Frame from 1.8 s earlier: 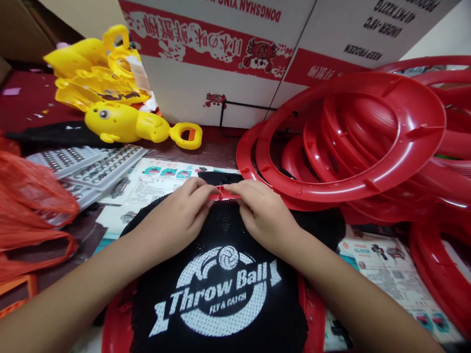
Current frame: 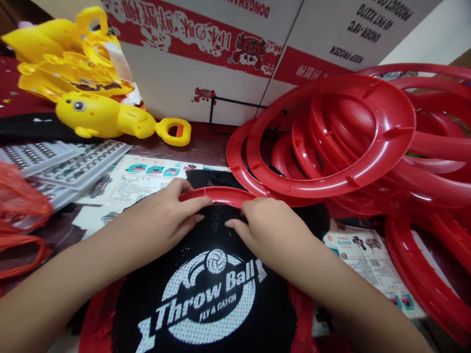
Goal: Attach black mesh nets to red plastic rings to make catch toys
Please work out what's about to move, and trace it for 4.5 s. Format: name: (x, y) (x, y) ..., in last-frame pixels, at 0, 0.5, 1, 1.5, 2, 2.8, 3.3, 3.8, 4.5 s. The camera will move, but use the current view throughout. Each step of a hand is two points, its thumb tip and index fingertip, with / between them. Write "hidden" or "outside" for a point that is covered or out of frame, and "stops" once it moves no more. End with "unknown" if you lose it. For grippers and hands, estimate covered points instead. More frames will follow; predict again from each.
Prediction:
black mesh net with Throw Ball logo: (206, 292) (187, 302) (186, 302) (187, 299) (193, 297) (194, 295) (198, 292) (197, 291) (189, 298)
red plastic ring with pegs: (200, 304) (179, 312) (178, 313) (180, 310) (189, 309) (191, 310) (192, 306) (190, 305) (183, 311)
left hand: (199, 214)/(211, 202) (193, 199)/(189, 197) (200, 206)/(199, 209) (197, 205)/(194, 210) (199, 195)/(191, 204) (197, 197)/(199, 197) (198, 201)/(218, 196) (203, 203)/(219, 199) (183, 206)/(199, 196)
right hand: (231, 222)/(244, 224) (225, 233)/(234, 233) (236, 232)/(234, 241) (216, 228)/(211, 222) (213, 217)/(202, 214) (220, 210)/(202, 202) (228, 194)/(215, 180) (228, 193)/(216, 185) (224, 200)/(227, 205)

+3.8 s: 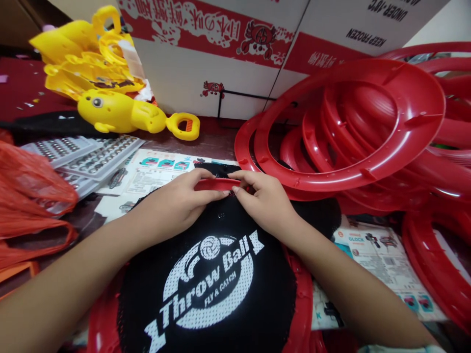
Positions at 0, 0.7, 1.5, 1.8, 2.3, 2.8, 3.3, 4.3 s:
red plastic ring with pegs: (202, 290) (195, 295) (198, 296) (199, 293) (201, 290) (201, 289) (203, 287) (200, 281)
left hand: (213, 196)/(229, 192) (194, 198)/(209, 189) (213, 197)/(210, 200) (210, 190)/(204, 194) (207, 184)/(201, 192) (208, 184)/(210, 183) (208, 186)/(213, 185) (201, 192)/(208, 176)
right hand: (238, 187)/(226, 178) (234, 193)/(236, 199) (235, 207)/(236, 210) (226, 202)/(219, 203) (226, 198)/(224, 200) (237, 184)/(224, 170) (237, 186)/(224, 173) (243, 200)/(248, 206)

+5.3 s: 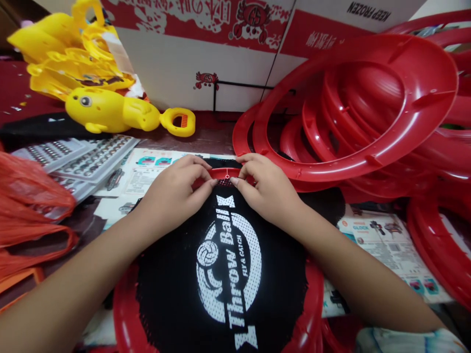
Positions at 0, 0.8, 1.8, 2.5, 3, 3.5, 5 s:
black mesh net with Throw Ball logo: (224, 267) (224, 266) (224, 269) (212, 274) (215, 273) (216, 270) (213, 268)
red plastic ring with pegs: (219, 276) (219, 276) (218, 277) (207, 281) (211, 280) stops
left hand: (213, 179)/(210, 187) (212, 180)/(206, 188) (210, 184)/(207, 193) (197, 183)/(195, 186) (217, 203)/(225, 187) (216, 201)/(229, 186) (203, 187)/(201, 188)
right hand: (234, 178)/(242, 186) (237, 178)/(243, 186) (238, 178)/(246, 187) (233, 192)/(236, 190) (237, 178)/(241, 186) (238, 174)/(241, 181) (244, 187)/(242, 187)

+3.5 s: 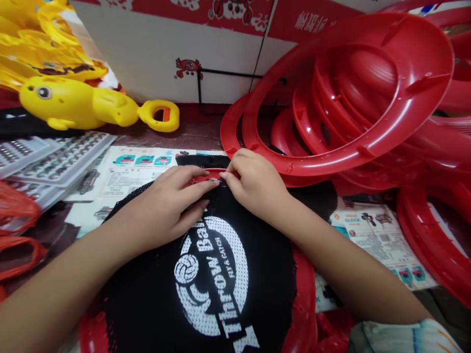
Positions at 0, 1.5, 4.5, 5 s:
black mesh net with Throw Ball logo: (205, 272) (202, 269) (200, 262) (213, 244)
red plastic ring with pegs: (199, 279) (200, 279) (183, 270) (201, 251)
left hand: (203, 199)/(217, 183) (188, 185)/(187, 186) (53, 154)/(130, 113) (133, 156)/(145, 139)
right hand: (227, 170)/(230, 176) (234, 183)/(231, 183) (297, 193)/(295, 158) (305, 187)/(308, 164)

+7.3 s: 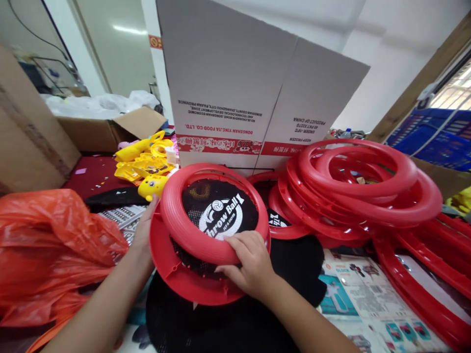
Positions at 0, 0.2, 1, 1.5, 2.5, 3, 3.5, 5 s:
black mesh net with Throw Ball logo: (215, 220) (218, 220) (225, 207) (205, 192) (230, 197) (227, 198) (225, 201) (263, 216)
red plastic ring with pegs: (210, 233) (209, 233) (223, 214) (195, 196) (210, 198) (208, 197) (206, 201) (260, 234)
red ribbed plastic cover ring: (215, 213) (219, 208) (276, 179) (258, 185) (229, 199) (225, 198) (224, 201) (261, 224)
left hand: (165, 198)/(179, 193) (153, 198)/(177, 198) (204, 225)/(181, 187) (207, 243)/(168, 189) (227, 281)/(199, 231) (229, 288)/(203, 238) (227, 296)/(195, 246) (199, 242)/(220, 225)
right hand: (213, 268)/(222, 237) (219, 264)/(227, 235) (281, 228)/(280, 209) (260, 244)/(263, 217) (225, 286)/(231, 248) (229, 296)/(233, 262) (232, 306)/(231, 259) (303, 223)/(330, 203)

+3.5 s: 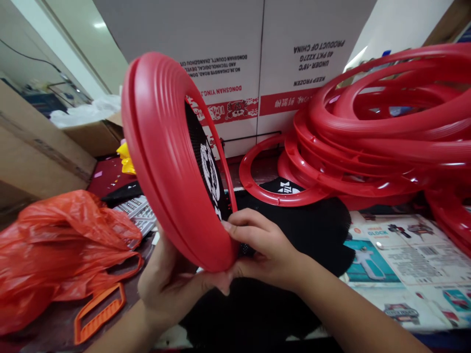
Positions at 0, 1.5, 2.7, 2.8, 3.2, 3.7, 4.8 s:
black mesh net with Throw Ball logo: (202, 167) (256, 177) (235, 183) (233, 184) (232, 190) (230, 193) (226, 193)
red plastic ring with pegs: (174, 169) (253, 201) (234, 203) (233, 201) (228, 203) (227, 206) (222, 206)
red ribbed plastic cover ring: (185, 162) (255, 188) (235, 193) (234, 193) (229, 196) (228, 199) (224, 199)
left hand: (224, 272)/(160, 221) (191, 219)/(201, 196) (189, 214)/(193, 192) (189, 213)/(195, 192) (212, 221)/(218, 203) (219, 230)/(233, 218) (216, 225)/(224, 212)
right hand: (223, 284)/(215, 233) (316, 179)/(355, 136) (278, 195)/(291, 160) (265, 211)/(269, 178) (258, 213)/(249, 199) (247, 211)/(248, 216) (254, 206)/(253, 204)

